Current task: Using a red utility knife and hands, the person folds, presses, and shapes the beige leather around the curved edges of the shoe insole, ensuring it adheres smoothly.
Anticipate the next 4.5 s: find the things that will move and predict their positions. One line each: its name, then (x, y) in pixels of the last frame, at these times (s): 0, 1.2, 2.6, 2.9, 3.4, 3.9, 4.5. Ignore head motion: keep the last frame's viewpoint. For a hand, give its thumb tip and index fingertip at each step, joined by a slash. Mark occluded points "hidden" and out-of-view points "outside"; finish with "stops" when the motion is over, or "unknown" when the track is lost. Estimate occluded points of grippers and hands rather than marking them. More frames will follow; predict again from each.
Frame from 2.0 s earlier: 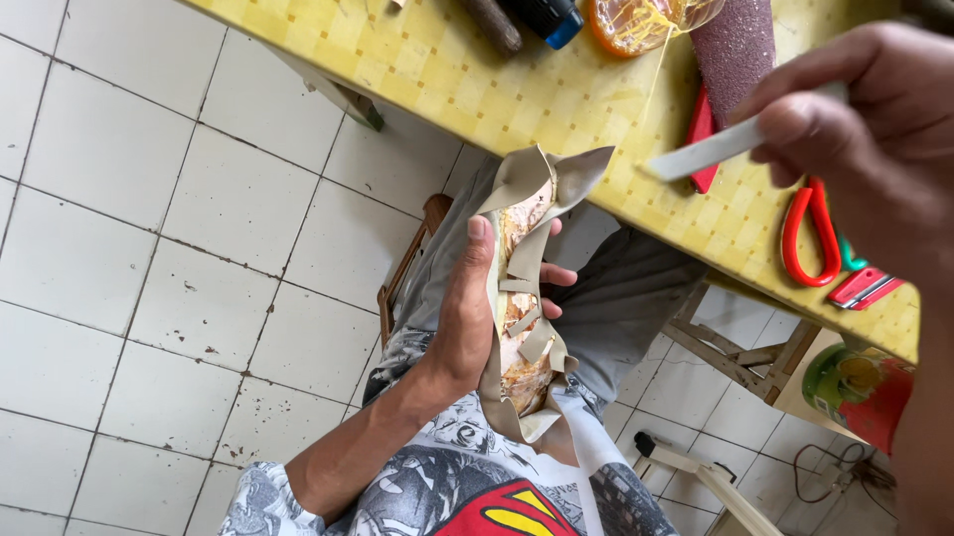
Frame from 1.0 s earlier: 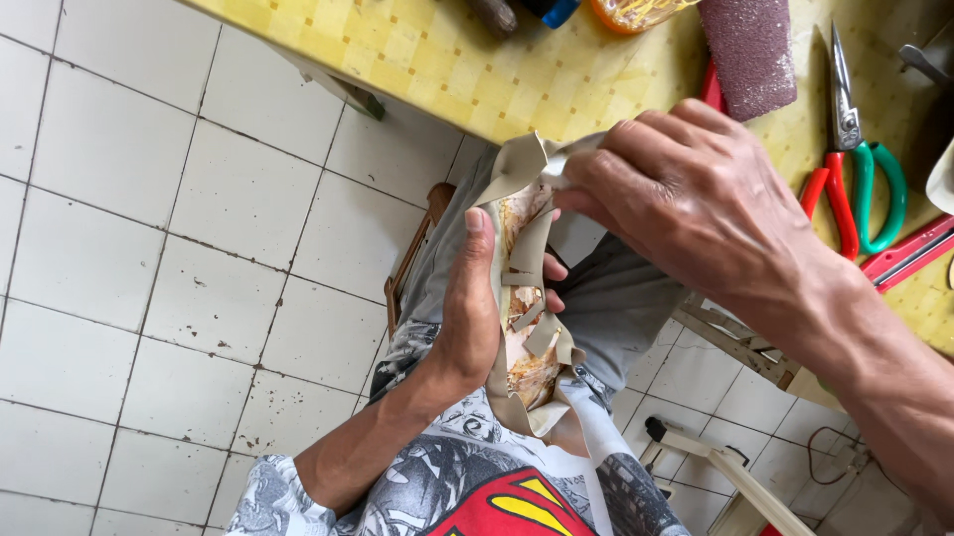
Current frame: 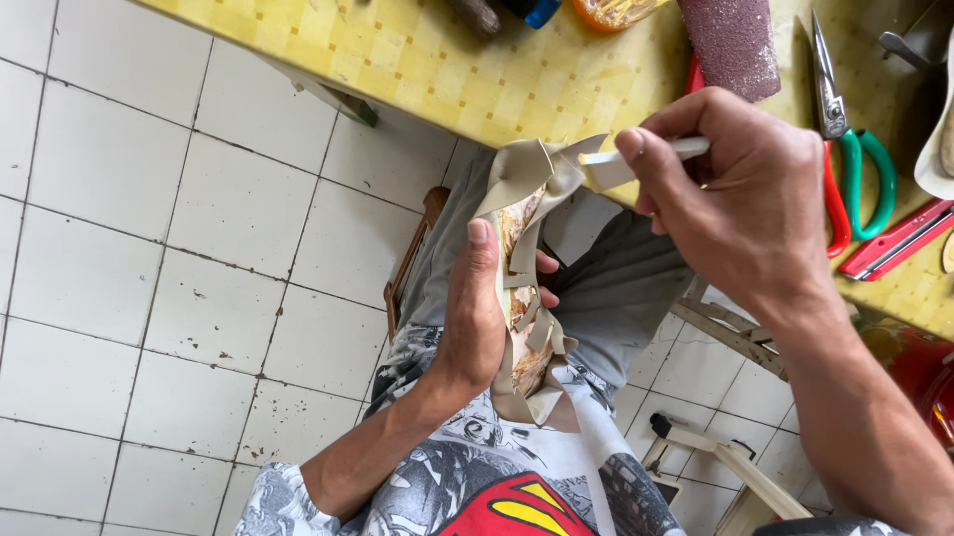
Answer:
shoe insole wrapped in beige leather: (528, 283) (514, 290) (501, 308) (503, 310) (512, 303) (515, 296) (527, 294)
white glue spatula: (641, 153) (561, 194) (691, 99) (522, 180) (592, 186) (615, 175) (571, 170)
left hand: (477, 234)/(547, 238) (465, 215)/(544, 225) (447, 193)/(542, 200) (449, 195)/(545, 203) (460, 196)/(554, 206) (460, 204)/(555, 218) (473, 210)/(570, 227)
right hand: (631, 135)/(644, 154) (576, 226)/(587, 199) (654, 137)/(655, 112) (545, 205)/(548, 184) (585, 187)/(599, 182) (610, 177)/(626, 169) (567, 192)/(583, 174)

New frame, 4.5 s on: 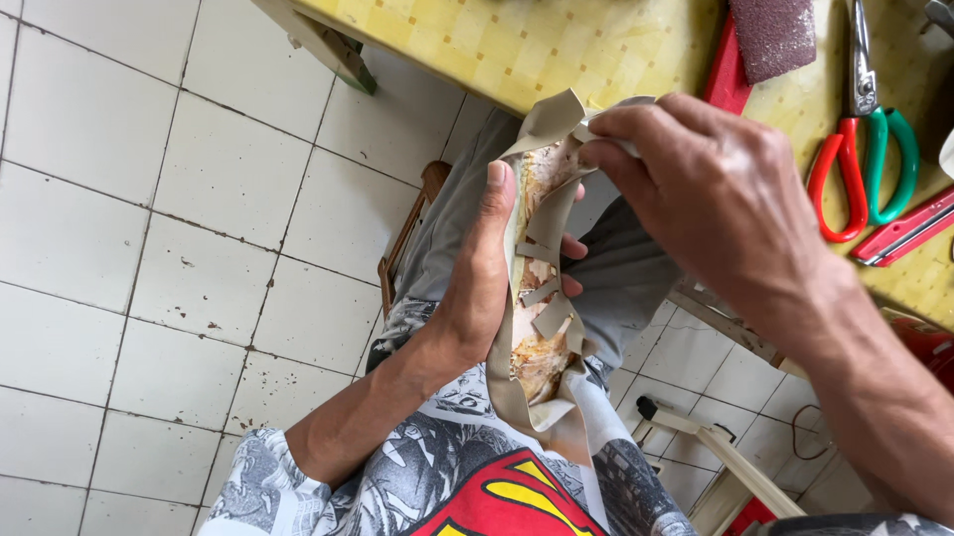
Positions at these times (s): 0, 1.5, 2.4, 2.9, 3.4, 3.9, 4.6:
shoe insole wrapped in beige leather: (540, 268) (442, 256) (213, 224) (390, 184) (425, 128) (464, 164) (585, 255)
maroon sandpaper piece: (774, 37) (774, 37) outside outside outside hidden hidden
left hand: (489, 176)/(585, 201) (360, 190)/(457, 160) outside/(138, 74) (245, 126)/(373, 49) (276, 45)/outside (330, 95)/(464, 50) (563, 203)/(612, 187)
right hand: (588, 162)/(605, 144) outside outside outside outside outside (819, 115)/(836, 143)

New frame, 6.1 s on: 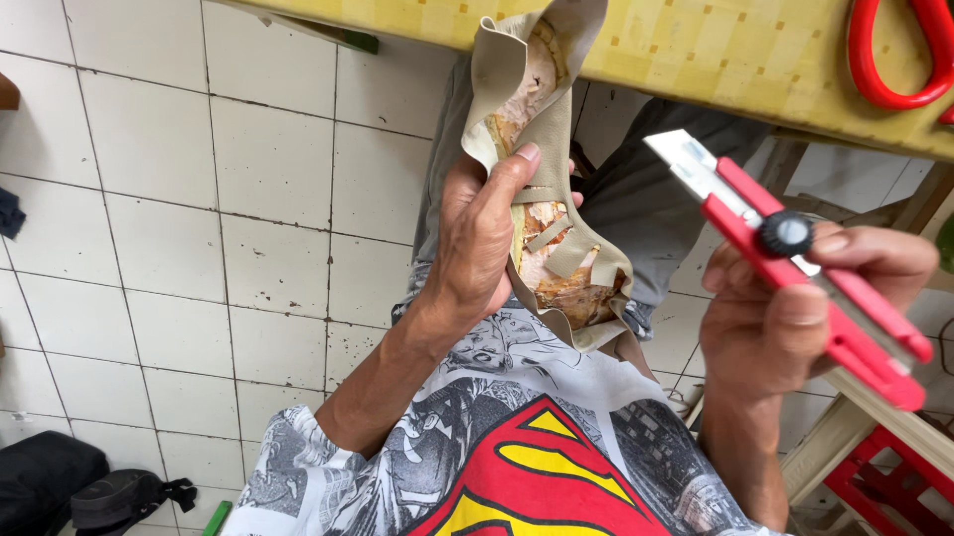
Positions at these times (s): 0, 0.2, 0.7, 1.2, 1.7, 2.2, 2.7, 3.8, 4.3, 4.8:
red utility knife with black knob: (797, 261) (685, 271) (651, 257) (655, 256) (653, 256) (641, 252) (682, 240) (648, 250) (647, 260) (647, 277)
left hand: (534, 161)/(552, 141) (535, 159)/(554, 141) (538, 156)/(555, 125) (537, 154)/(552, 126) (539, 156)/(553, 124) (538, 148)/(549, 107) (536, 149)/(542, 107) (539, 148)/(546, 106) (536, 148)/(548, 109) (536, 148)/(544, 120)
right hand: (805, 297)/(836, 255) (679, 292)/(719, 257) (639, 275)/(665, 236) (642, 278)/(671, 239) (636, 278)/(668, 239) (621, 271)/(653, 237) (633, 244)/(661, 185) (621, 249)/(627, 177) (621, 260)/(625, 189) (620, 275)/(624, 207)

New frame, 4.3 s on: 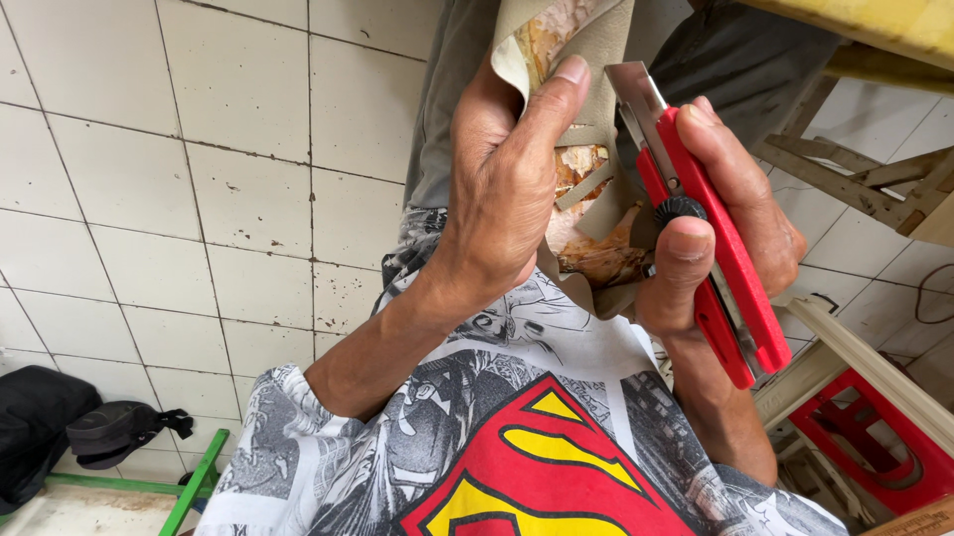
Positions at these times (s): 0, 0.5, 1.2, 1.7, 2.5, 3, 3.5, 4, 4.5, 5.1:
shoe insole wrapped in beige leather: (581, 137) (581, 141) (582, 139) (569, 141) (545, 123) (542, 133) (534, 132) stops
red utility knife with black knob: (698, 223) (693, 244) (690, 266) (738, 251) (721, 246) (677, 275) (689, 265) (675, 282) (673, 288) (677, 295)
left hand: (577, 70)/(592, 13) (576, 71)/(586, 30) (575, 68)/(586, 28) (572, 69)/(584, 23) (549, 144)/(566, 89) (530, 189)/(536, 191) (551, 204)/(535, 177) (548, 197)/(532, 184) stops
right hand: (693, 236)/(691, 132) (685, 254)/(683, 157) (685, 281)/(680, 188) (737, 255)/(692, 170) (733, 239)/(676, 156) (676, 279)/(661, 194) (694, 274)/(662, 184) (671, 293)/(652, 208) (668, 302)/(649, 217) (667, 314)/(653, 229)

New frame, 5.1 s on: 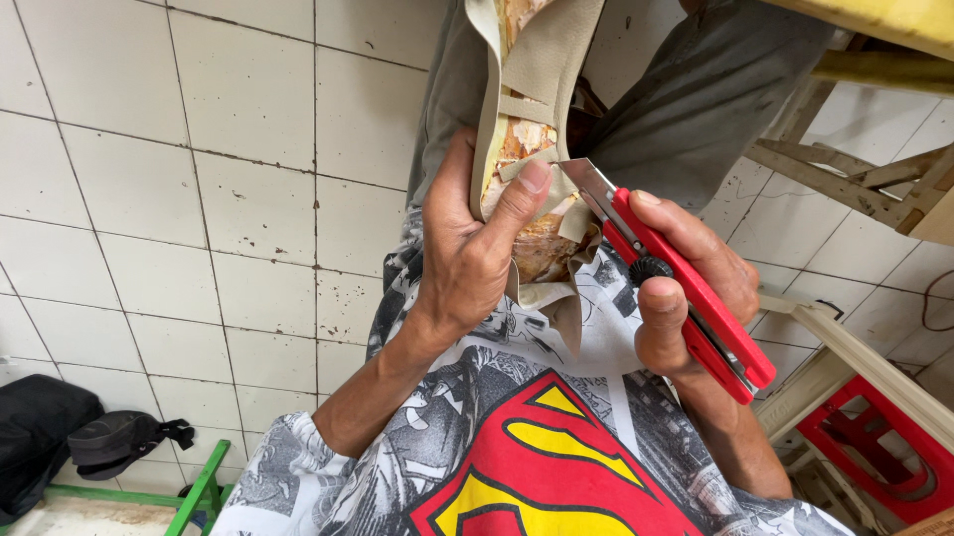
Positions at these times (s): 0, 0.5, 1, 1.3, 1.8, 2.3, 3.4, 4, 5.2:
shoe insole wrapped in beige leather: (529, 119) (526, 122) (519, 120) (520, 113) (652, 239) (641, 260) (618, 276) (631, 263) (632, 265)
red utility knife with black knob: (671, 277) (676, 292) (677, 307) (705, 299) outside (909, 380) (835, 362) (876, 322) (859, 335)
small beige leather scrap: hidden hidden hidden hidden hidden hidden (543, 298) (457, 211) (457, 211)
left hand: (538, 178)/(524, 174) (534, 177)/(523, 176) (528, 177)/(521, 168) (526, 182)/(520, 160) (609, 321)/(607, 272) (579, 312)/(578, 283) (525, 303)/(525, 296) (571, 346)/(560, 292) (565, 293)/(571, 289)
right hand: (661, 294)/(648, 216) (666, 312)/(645, 231) (669, 327)/(649, 250) (722, 329)/(678, 245) (899, 175)/(727, 87) (843, 194)/(706, 153) (798, 222)/(665, 178) (821, 200)/(672, 160) (810, 209)/(667, 162)

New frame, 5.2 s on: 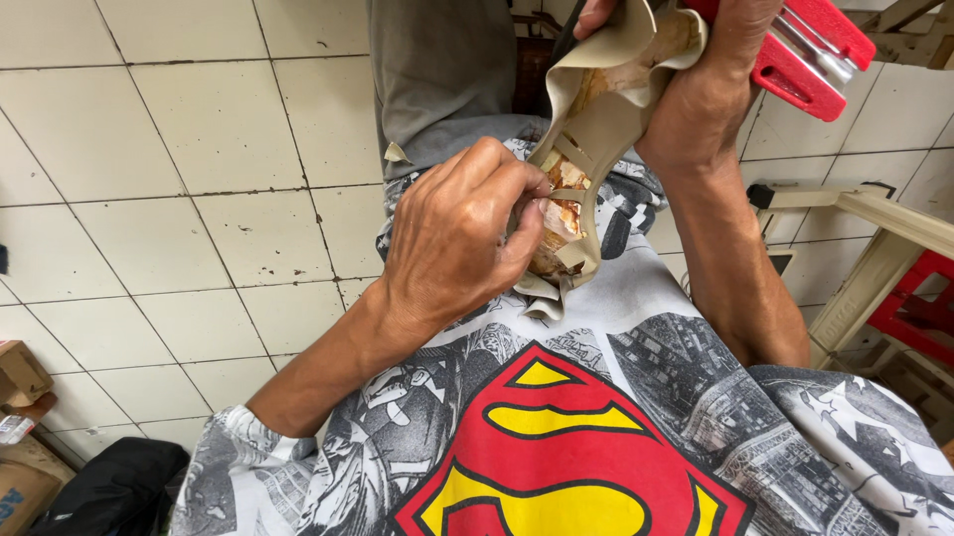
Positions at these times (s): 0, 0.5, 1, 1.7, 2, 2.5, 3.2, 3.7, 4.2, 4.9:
shoe insole wrapped in beige leather: (589, 149) (603, 149) (558, 106) (59, 36) (108, 72) (151, 51) (200, 40) outside outside outside
red utility knife with black knob: (805, 52) (859, 40) outside outside outside stops
left hand: (534, 208)/(537, 201) (459, 236)/(462, 236) (501, 248)/(441, 150) outside outside (33, 49)/outside outside unknown
right hand: outside/(600, 18) outside/(661, 14) outside outside outside (314, 115)/(281, 67) (340, 94)/(311, 98) (509, 212)/(505, 196) (322, 41)/outside (420, 158)/(383, 164)

